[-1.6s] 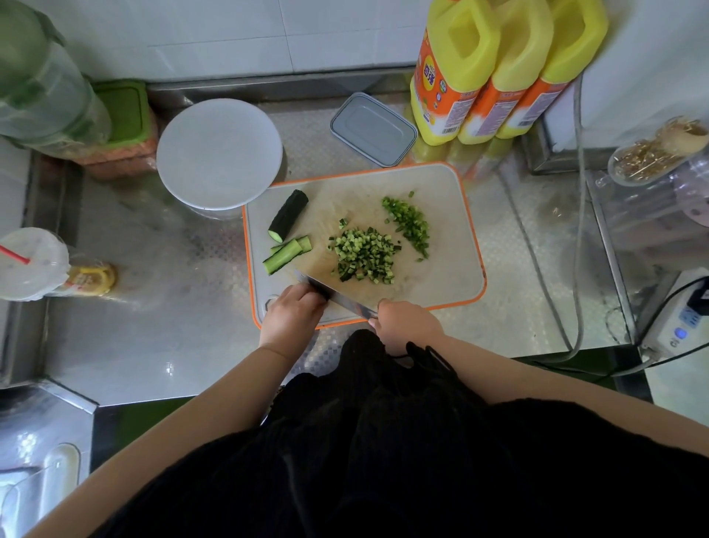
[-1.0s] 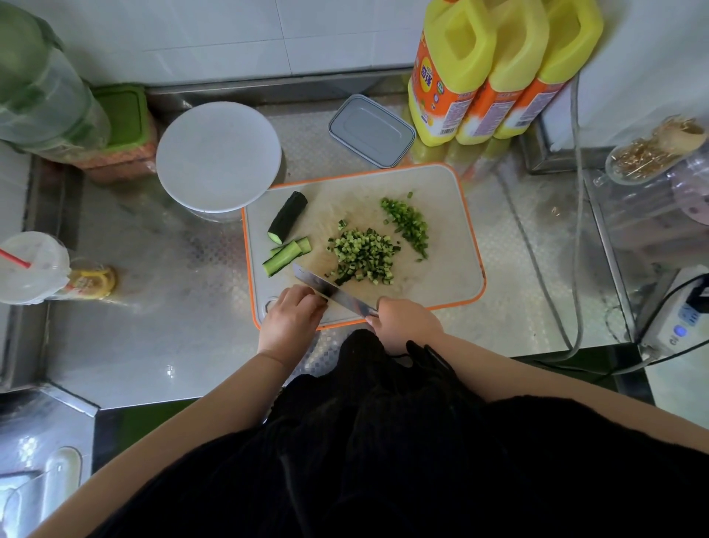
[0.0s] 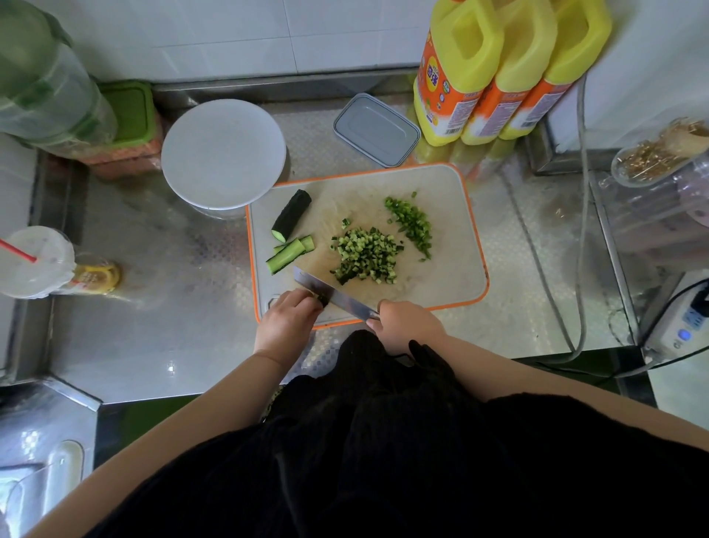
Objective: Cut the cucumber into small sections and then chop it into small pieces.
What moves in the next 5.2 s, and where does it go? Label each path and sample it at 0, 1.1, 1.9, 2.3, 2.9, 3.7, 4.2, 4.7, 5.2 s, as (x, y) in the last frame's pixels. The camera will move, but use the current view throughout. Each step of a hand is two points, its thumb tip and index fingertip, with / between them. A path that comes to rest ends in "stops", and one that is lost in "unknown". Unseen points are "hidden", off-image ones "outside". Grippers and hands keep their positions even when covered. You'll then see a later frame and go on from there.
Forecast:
steel kitchen knife with black handle: (343, 300) (341, 306) (340, 307) (340, 307) (349, 291) (367, 275) (363, 291) (369, 279) (366, 263)
left hand: (314, 308)/(314, 310) (309, 316)/(313, 310) (303, 317)/(309, 311) (304, 313)/(307, 309) (307, 302)/(315, 295) (328, 287)/(330, 267) (314, 268)/(305, 265) (284, 259)/(285, 244) (284, 256)/(278, 240)
right hand: (369, 313)/(383, 315) (368, 316)/(380, 317) (366, 321)/(382, 321) (365, 323)/(379, 320) (372, 309)/(386, 316) (384, 299)/(407, 313) (389, 308)/(405, 317) (391, 299)/(407, 311) (387, 288)/(402, 301)

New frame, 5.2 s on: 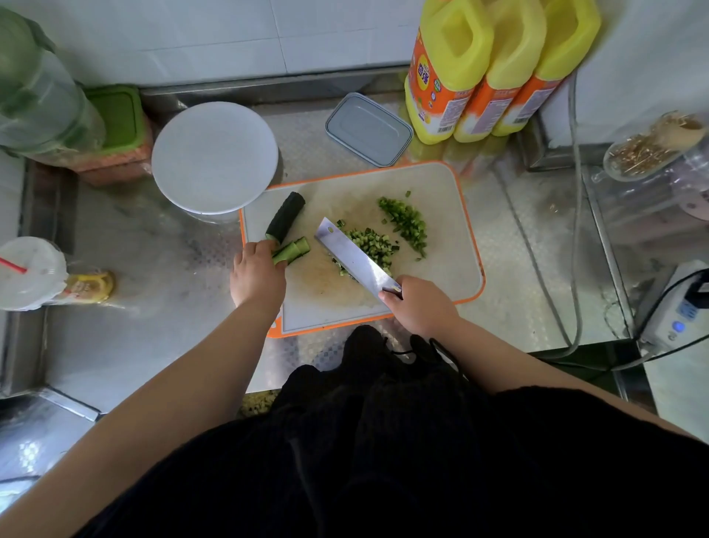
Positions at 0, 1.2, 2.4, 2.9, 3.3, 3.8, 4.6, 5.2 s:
steel kitchen knife with black handle: (362, 264) (362, 269) (405, 279) (400, 252) (391, 246) (336, 270) (336, 271) (330, 284)
stack of lengthwise cucumber slices: (287, 254) (329, 299) (329, 299) (329, 299) (329, 299) (318, 300) (326, 300) (325, 300)
left hand: (279, 259)/(273, 243) (288, 263)/(287, 257) (351, 241)/(357, 233) (325, 271)/(346, 247) (340, 259)/(349, 232) (318, 312)/(315, 289) (323, 294)/(331, 286) (323, 310)/(321, 304)
right hand: (383, 288)/(399, 301) (381, 286)/(405, 286) (432, 299)/(443, 291) (431, 276)/(432, 278) (425, 272)/(426, 276) (358, 279)/(375, 289) (356, 281)/(374, 295) (352, 289)/(369, 299)

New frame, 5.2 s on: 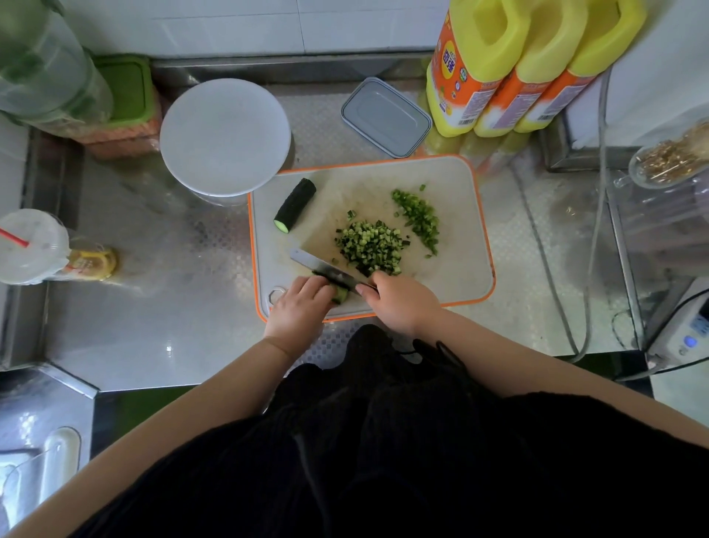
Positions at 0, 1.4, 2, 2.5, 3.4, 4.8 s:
steel kitchen knife with black handle: (337, 276) (336, 285) (335, 283) (336, 288) (328, 286) (346, 298)
left hand: (328, 302)/(326, 296) (326, 299)/(324, 300) (321, 305)/(326, 299) (319, 304)/(326, 298) (311, 311)/(324, 300) (355, 263)/(327, 290)
right hand: (359, 283)/(376, 294) (367, 305)/(377, 306) (363, 301)/(375, 310) (366, 306)/(376, 314) (367, 312)/(371, 319) (368, 305)/(365, 298)

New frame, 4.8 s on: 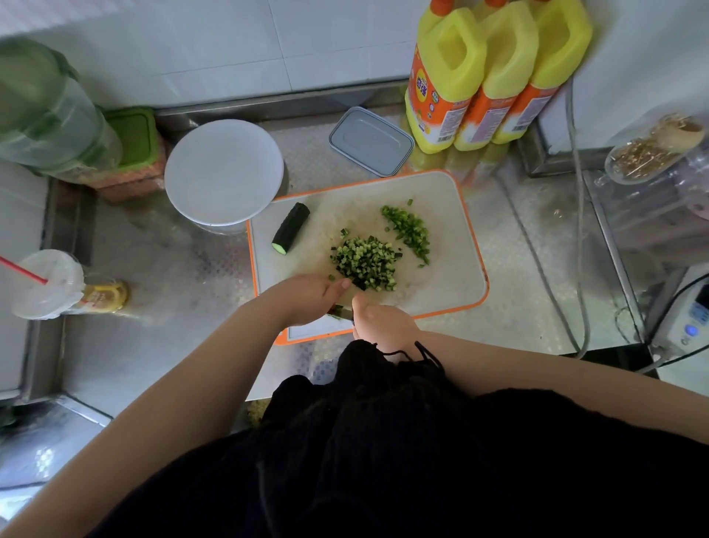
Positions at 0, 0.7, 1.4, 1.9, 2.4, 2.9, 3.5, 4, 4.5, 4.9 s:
steel kitchen knife with black handle: (343, 312) (348, 292) (343, 256) (340, 273) (344, 286) (339, 285) (350, 279) (336, 293) (347, 283) (334, 293)
stack of lengthwise cucumber slices: (335, 311) (323, 303) (326, 300) (323, 295) (328, 292) (324, 296) stops
left hand: (348, 277)/(325, 305) (309, 247)/(308, 241) (330, 303)/(326, 284) (331, 299)/(318, 288) (325, 302)/(323, 304) (324, 303)/(318, 299) (325, 297)/(321, 300) (322, 305)/(319, 304) (322, 301)/(320, 305) (320, 308)/(317, 307)
right hand: (365, 317)/(362, 310) (370, 303)/(378, 297) (377, 286)/(383, 282) (371, 295)/(376, 293) (372, 305)/(379, 315) (369, 302)/(378, 310) (374, 298)/(385, 306) (367, 308)/(378, 311) (371, 300)/(383, 309) (363, 307)/(377, 310)

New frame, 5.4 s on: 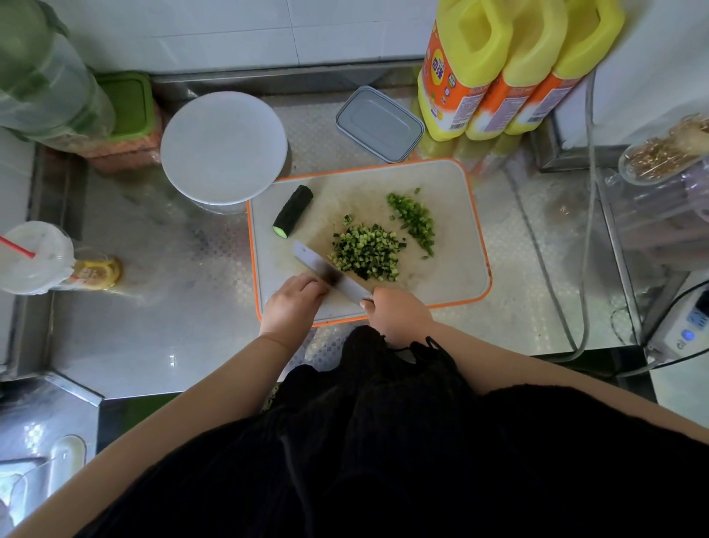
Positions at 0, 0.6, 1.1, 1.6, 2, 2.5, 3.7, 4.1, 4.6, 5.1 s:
steel kitchen knife with black handle: (338, 278) (333, 288) (345, 275) (332, 294) (341, 284) (330, 296) (334, 291) (328, 298) (334, 290) (323, 303)
stack of lengthwise cucumber slices: (322, 285) (316, 285) (319, 295) (315, 290) (314, 291) (312, 291) hidden (309, 301) hidden hidden
left hand: (318, 295)/(319, 294) (315, 299)/(315, 298) (314, 301)/(316, 299) (316, 299)/(317, 302) (314, 299)/(314, 303) (314, 300)/(315, 302) (307, 307)/(310, 309) (307, 305)/(304, 310) (309, 305)/(307, 310) (303, 306)/(304, 311)
right hand: (364, 296)/(376, 305) (361, 305)/(373, 311) (368, 295)/(380, 305) (359, 312)/(373, 315) (368, 300)/(379, 308) (360, 310)/(372, 311) (360, 306)/(372, 315) (355, 311)/(369, 318) (360, 304)/(372, 312) (352, 315)/(368, 318)

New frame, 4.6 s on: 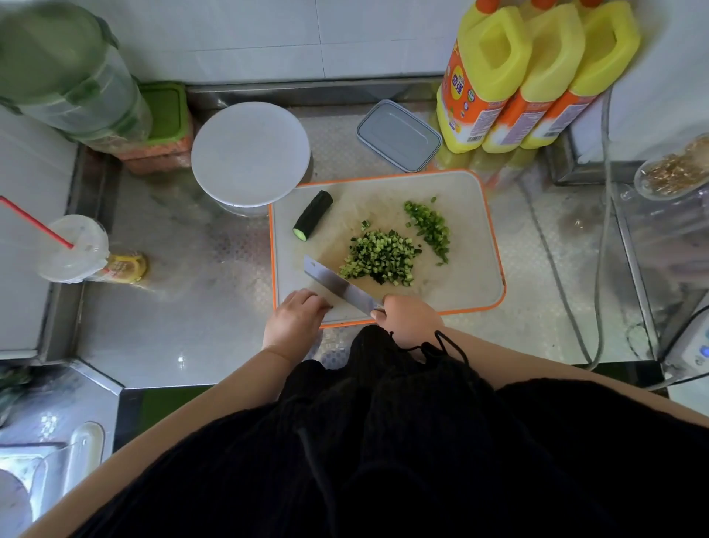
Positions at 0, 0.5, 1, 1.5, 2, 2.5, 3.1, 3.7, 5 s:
steel kitchen knife with black handle: (350, 292) (339, 304) (345, 293) (338, 305) (357, 273) (367, 276) (370, 270) (350, 295) (394, 274)
left hand: (326, 305)/(323, 311) (320, 305)/(320, 311) (313, 313)/(314, 312) (313, 311)/(315, 317) (320, 289)/(329, 284) (323, 284)/(327, 280) (319, 277)/(329, 265) (306, 261)/(306, 247) (411, 290)/(414, 259)
right hand: (375, 306)/(387, 315) (367, 317)/(382, 320) (371, 308)/(385, 316) (367, 320)/(380, 322) (380, 295)/(393, 306) (389, 298)/(409, 312) (390, 294)/(409, 310) (384, 310)/(404, 320) (409, 296)/(438, 282)

